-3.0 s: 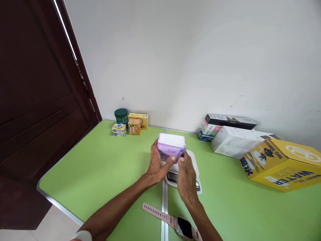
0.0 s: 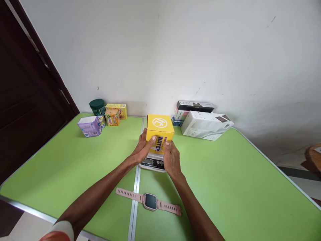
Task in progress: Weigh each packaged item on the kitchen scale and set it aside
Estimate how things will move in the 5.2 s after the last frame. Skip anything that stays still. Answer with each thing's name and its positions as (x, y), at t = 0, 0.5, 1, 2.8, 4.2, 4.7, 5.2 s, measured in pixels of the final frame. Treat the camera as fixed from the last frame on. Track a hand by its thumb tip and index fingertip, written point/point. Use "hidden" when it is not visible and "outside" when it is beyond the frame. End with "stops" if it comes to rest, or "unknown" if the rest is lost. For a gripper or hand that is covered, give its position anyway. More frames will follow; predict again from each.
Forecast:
yellow WATER box: (160, 133) (162, 134) (162, 134) hidden (108, 119) stops
white box with brown pictures: (207, 125) (207, 125) (207, 125) (207, 125) (219, 137) (163, 132) (159, 134)
right hand: (168, 141)/(159, 138) (183, 146)/(177, 142) (186, 146)/(176, 144) unknown

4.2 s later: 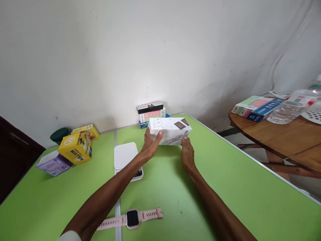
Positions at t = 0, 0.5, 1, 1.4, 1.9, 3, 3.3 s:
white box with brown pictures: (169, 131) (124, 143) (124, 145) (124, 145) (124, 145) (57, 175) (53, 173)
left hand: (159, 132)/(151, 125) (108, 148)/(112, 141) unknown
right hand: (185, 136)/(176, 136) (139, 149)/(136, 145) (147, 148)/(144, 146) (151, 148)/(148, 146) (141, 152)/(141, 142) unknown

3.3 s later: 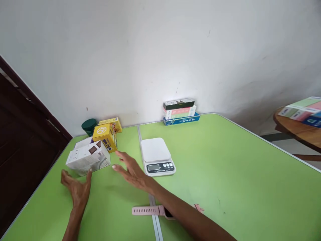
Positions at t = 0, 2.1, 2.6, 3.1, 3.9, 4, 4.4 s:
slim black R&O box: (179, 104) (217, 130) (198, 128) (156, 148) (156, 152) (156, 152) (151, 152)
pink toothpaste box: (181, 111) (217, 142) (214, 139) stops
light green toothpaste box: (181, 116) (217, 148) stops
long blue toothpaste box: (182, 120) (216, 156) stops
right hand: (121, 163)/(120, 147) (257, 131)/(241, 129) (228, 131)/(222, 120) (172, 149)/(169, 142) (183, 153)/(176, 147) (182, 153)/(176, 147) (170, 156)/(166, 145)

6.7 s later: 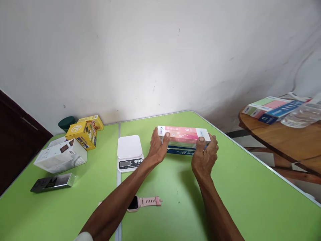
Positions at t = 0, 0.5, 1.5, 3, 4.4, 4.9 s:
pink toothpaste box: (183, 134) (130, 143) (132, 146) (43, 182) (48, 181) (48, 181)
light green toothpaste box: (182, 143) (182, 143) (182, 143) (182, 143) (183, 138) (141, 135)
left hand: (169, 132)/(156, 127) (112, 146)/(112, 139) (97, 149)/(104, 145) (13, 193)/(24, 182) (172, 136)/(158, 132) (126, 140)/(121, 129)
right hand: (204, 138)/(206, 132) (141, 147)/(146, 137) unknown

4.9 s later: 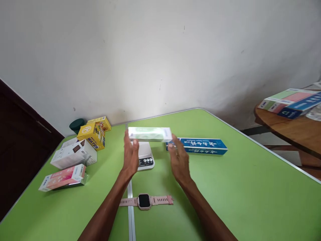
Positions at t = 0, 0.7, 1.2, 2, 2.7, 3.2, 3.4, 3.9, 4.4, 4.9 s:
light green toothpaste box: (149, 135) (136, 144) (136, 144) (124, 147) (58, 177) stops
long blue toothpaste box: (198, 146) (198, 146) (198, 146) (198, 146) (198, 146) (198, 146) (198, 146) (194, 145) (144, 139) (138, 144)
left hand: (135, 140)/(129, 129) (112, 150)/(113, 144) (107, 150)/(111, 146) (102, 162)/(99, 148) (35, 188)/(43, 179) (81, 194)/(72, 173) (145, 179)/(136, 157) (179, 139)/(165, 137) (123, 144)/(118, 137) (109, 150)/(110, 144)
right hand: (171, 144)/(172, 134) (158, 146)/(156, 143) (160, 146)/(159, 144) (141, 158)/(144, 144) (68, 183)/(79, 165) (133, 171)/(136, 153) (204, 151)/(219, 139) (224, 143)/(226, 143) (166, 143)/(168, 132) (165, 142)/(164, 138)

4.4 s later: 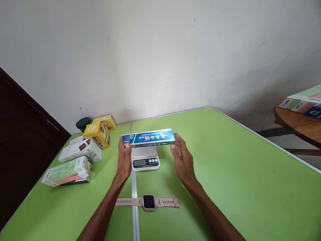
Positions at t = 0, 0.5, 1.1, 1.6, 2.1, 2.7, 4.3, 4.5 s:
white box with brown pictures: (81, 151) (81, 151) (81, 151) (81, 151) (81, 151) (81, 151) (101, 141) (115, 134)
long blue toothpaste box: (148, 139) (143, 144) (143, 144) (141, 144) (104, 154) (61, 168) (57, 168) (57, 168)
left hand: (127, 144)/(122, 136) (113, 149)/(115, 143) (109, 151)/(113, 146) (121, 155)/(119, 145) (70, 173)/(70, 159) (32, 181)/(35, 175) (79, 129)/(81, 141) (91, 125)/(96, 135)
right hand: (172, 144)/(175, 133) (171, 142)/(170, 139) (173, 141)/(173, 140) (159, 148)/(161, 139) (122, 163)/(130, 144) (70, 175)/(82, 155) (103, 145)/(112, 129) (117, 140)/(127, 123)

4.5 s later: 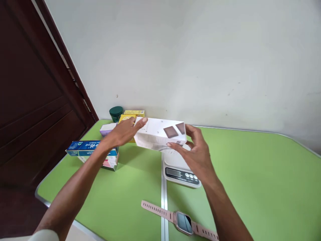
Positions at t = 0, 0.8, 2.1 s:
white box with brown pictures: (160, 134) (183, 144) (230, 131)
left hand: (142, 117)/(138, 128) (151, 142)/(152, 139) (228, 125)/(210, 116)
right hand: (167, 142)/(179, 126) (232, 157)/(218, 149) (255, 131)/(246, 130)

